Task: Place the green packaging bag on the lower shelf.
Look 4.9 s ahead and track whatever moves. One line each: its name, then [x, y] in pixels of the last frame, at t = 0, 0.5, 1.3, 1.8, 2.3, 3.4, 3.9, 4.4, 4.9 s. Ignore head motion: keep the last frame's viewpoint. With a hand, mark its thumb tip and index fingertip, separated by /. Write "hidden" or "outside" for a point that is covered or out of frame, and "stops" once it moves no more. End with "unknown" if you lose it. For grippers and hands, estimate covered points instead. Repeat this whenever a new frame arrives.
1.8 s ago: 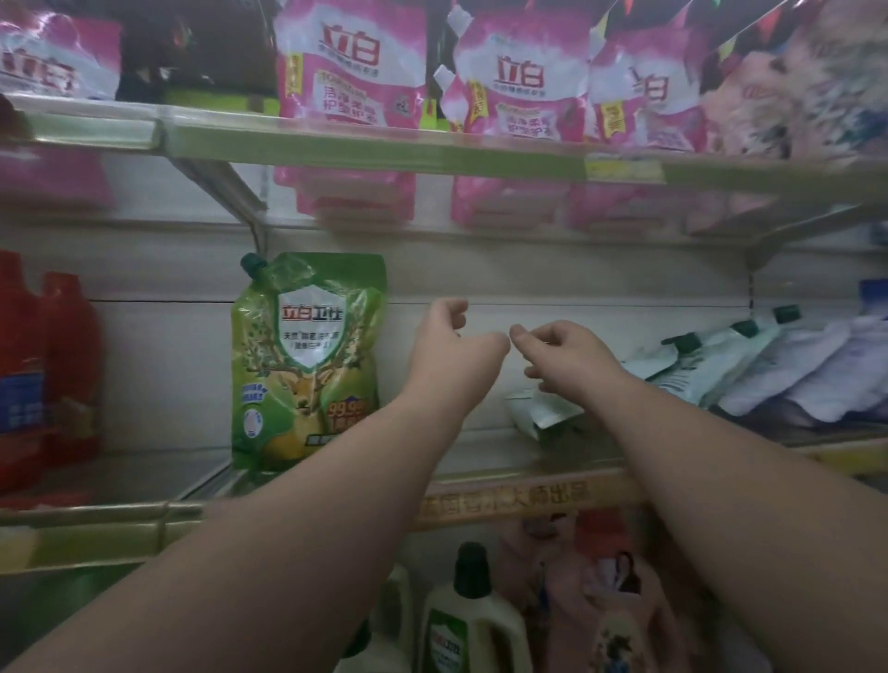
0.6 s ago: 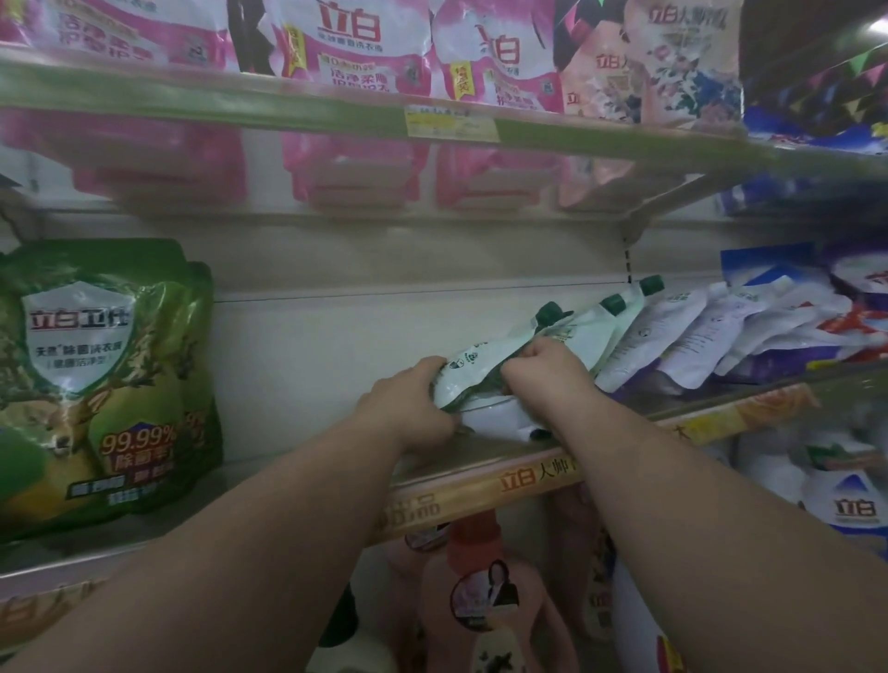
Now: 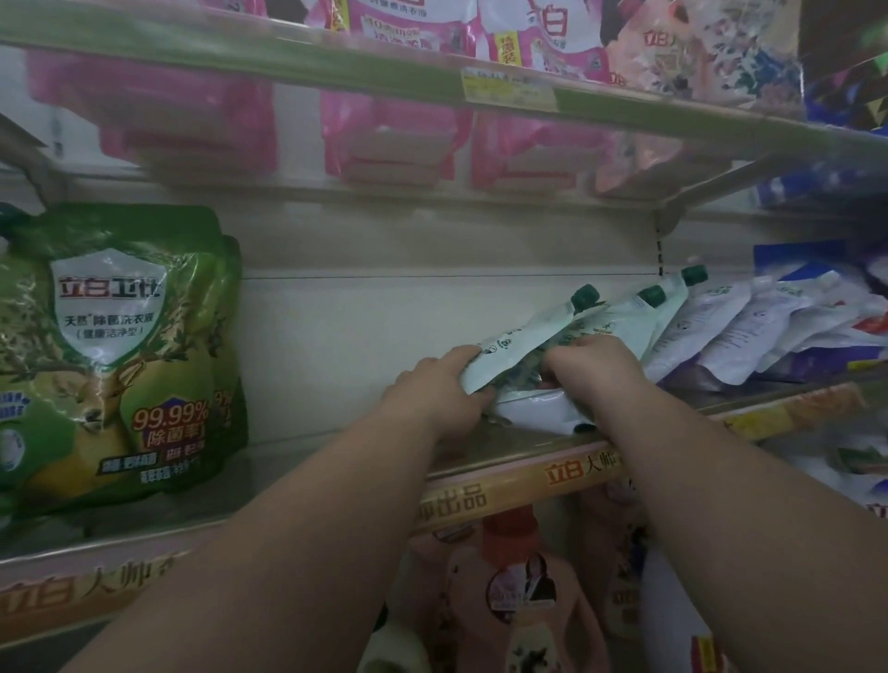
green spouted detergent pouch: [516, 352] [505, 348] [457, 323] [401, 316] [385, 328] [366, 337] [366, 339] [354, 339] [338, 337]
left hand: [492, 385]/[479, 347] [486, 369]/[465, 340] [424, 349]/[409, 349] [383, 340]/[350, 310] [368, 337]/[333, 317] [337, 357]/[334, 327] [331, 358]/[333, 334] [290, 379]/[295, 383] [295, 361]/[303, 375]
right hand: [556, 370]/[557, 369] [541, 364]/[550, 370] [452, 349]/[464, 325] [417, 340]/[453, 313] [408, 355]/[429, 348] [415, 325]/[408, 327] [426, 345]/[410, 351] [414, 354]/[399, 356] [392, 359]/[384, 362]

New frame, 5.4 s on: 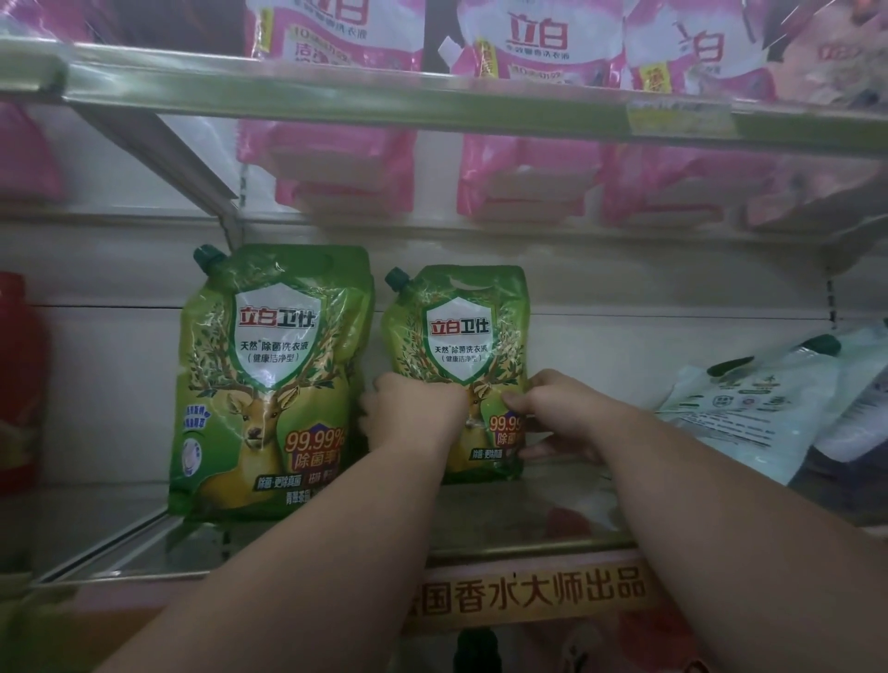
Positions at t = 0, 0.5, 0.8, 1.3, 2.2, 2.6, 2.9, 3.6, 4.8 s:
green spouted detergent pouch: [745, 413] [745, 413] [745, 413] [745, 413] [745, 413] [745, 413] [745, 413] [745, 413] [752, 393]
left hand: [441, 398]/[398, 388] [451, 397]/[406, 389] [444, 401]/[404, 387] [442, 406]/[385, 382] [481, 383]/[403, 372] [575, 384]/[503, 314] [638, 371]/[553, 301] outside/[716, 338] [791, 425]/[759, 390]
right hand: [502, 400]/[514, 397] [496, 395]/[510, 396] [493, 392]/[509, 394] [490, 396]/[513, 393] [495, 383]/[543, 380] [581, 322]/[631, 364] [629, 310]/[707, 334] [815, 395]/[862, 378] [804, 410]/[772, 420]

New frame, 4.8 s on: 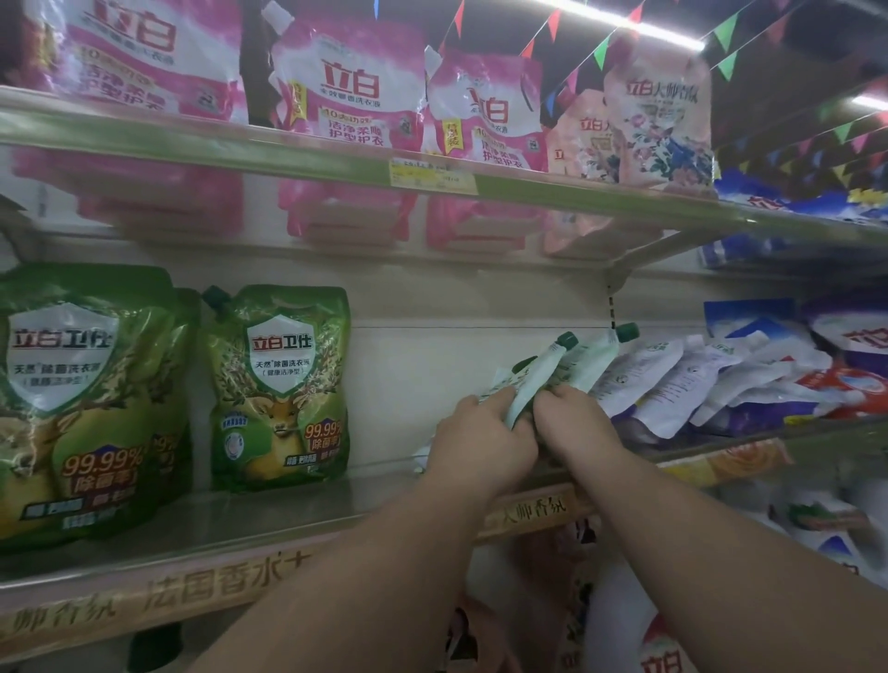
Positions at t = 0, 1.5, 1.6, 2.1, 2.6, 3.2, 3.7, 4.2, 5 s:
green spouted detergent pouch: [527, 389] [398, 377] [388, 377] [392, 387] [393, 393] [362, 391] [353, 391] [337, 390] [311, 390]
left hand: [526, 412]/[520, 386] [419, 387]/[405, 356] [408, 405]/[397, 364] [402, 435]/[374, 385] [386, 439]/[360, 395] [315, 446]/[314, 410] [305, 444]/[304, 416] [297, 454]/[296, 441] [267, 435]/[251, 429]
right hand: [543, 400]/[528, 409] [392, 356]/[389, 324] [377, 369]/[382, 335] [407, 363]/[407, 363] [416, 373]/[382, 403] [413, 367]/[391, 403] [406, 361]/[393, 399] [389, 367]/[391, 404] [362, 375]/[374, 406]

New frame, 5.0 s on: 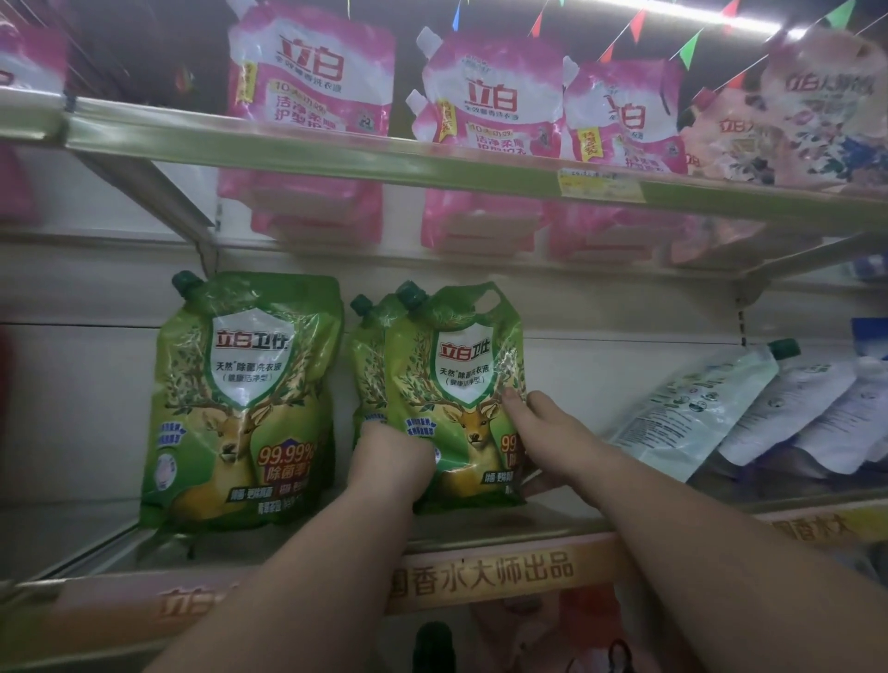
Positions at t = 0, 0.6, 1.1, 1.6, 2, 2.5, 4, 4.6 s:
green spouted detergent pouch: [455, 398] [430, 396] [413, 392] stops
green spouted detergent pouch: [697, 413] [697, 413] [697, 413] [697, 413] [697, 413] [697, 413] [706, 398] [698, 400]
left hand: [415, 440]/[393, 433] [382, 428]/[365, 422] [372, 412]/[343, 419] [375, 407]/[338, 424] [405, 418]/[369, 373] [564, 430]/[540, 371] [711, 442]/[649, 365] [710, 448]/[666, 406]
right hand: [504, 386]/[509, 417] [476, 386]/[484, 418] [454, 388]/[467, 418] [454, 394]/[472, 425] [471, 384]/[491, 416] [580, 389]/[587, 426] [708, 407]/[738, 377] [702, 419]/[711, 372]

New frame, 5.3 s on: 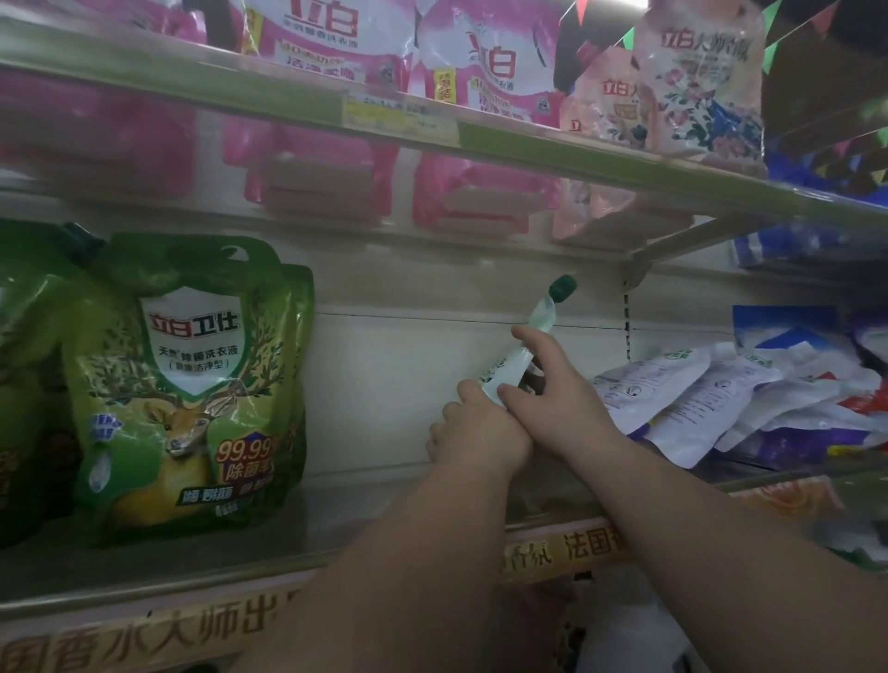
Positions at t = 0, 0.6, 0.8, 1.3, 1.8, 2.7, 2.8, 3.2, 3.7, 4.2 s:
green spouted detergent pouch: [513, 372] [479, 368] [471, 364] [455, 363] [462, 365] [460, 374] [459, 372] [456, 374] [456, 374] [448, 375]
left hand: [515, 410]/[481, 401] [481, 413]/[441, 405] [461, 393]/[428, 393] [459, 399]/[421, 391] [464, 406]/[421, 393] [460, 386]/[417, 358] [457, 385]/[418, 360] [442, 400]/[436, 385] [436, 396]/[433, 385] [421, 392]/[422, 395]
right hand: [506, 388]/[510, 326] [463, 389]/[482, 303] [451, 382]/[463, 304] [446, 370]/[452, 297] [484, 336]/[494, 337] [471, 362]/[480, 369] [472, 362]/[481, 369] [471, 364]/[481, 368] [470, 365]/[481, 373] [468, 371]/[475, 382]

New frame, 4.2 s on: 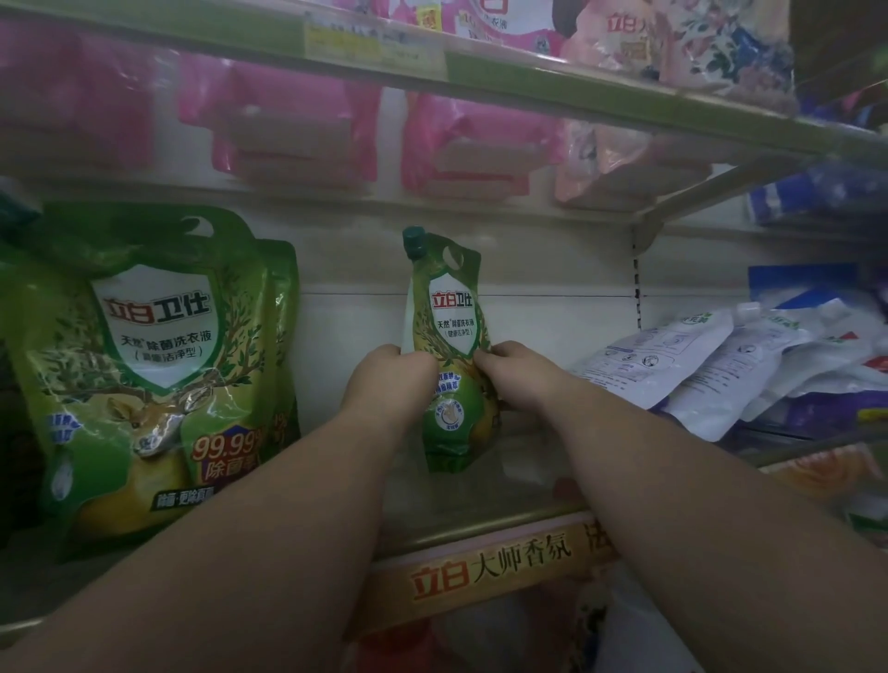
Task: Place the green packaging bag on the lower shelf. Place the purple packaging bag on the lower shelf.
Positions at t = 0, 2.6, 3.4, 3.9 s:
green spouted detergent pouch: [450, 352] [394, 345] [392, 346] [384, 351]
left hand: [421, 372]/[421, 375] [358, 353]/[321, 353] [389, 341]/[302, 314] [550, 354]/[490, 316]
right hand: [470, 347]/[479, 359] [425, 395]/[440, 385] [422, 381]/[468, 358] [565, 346]/[565, 309]

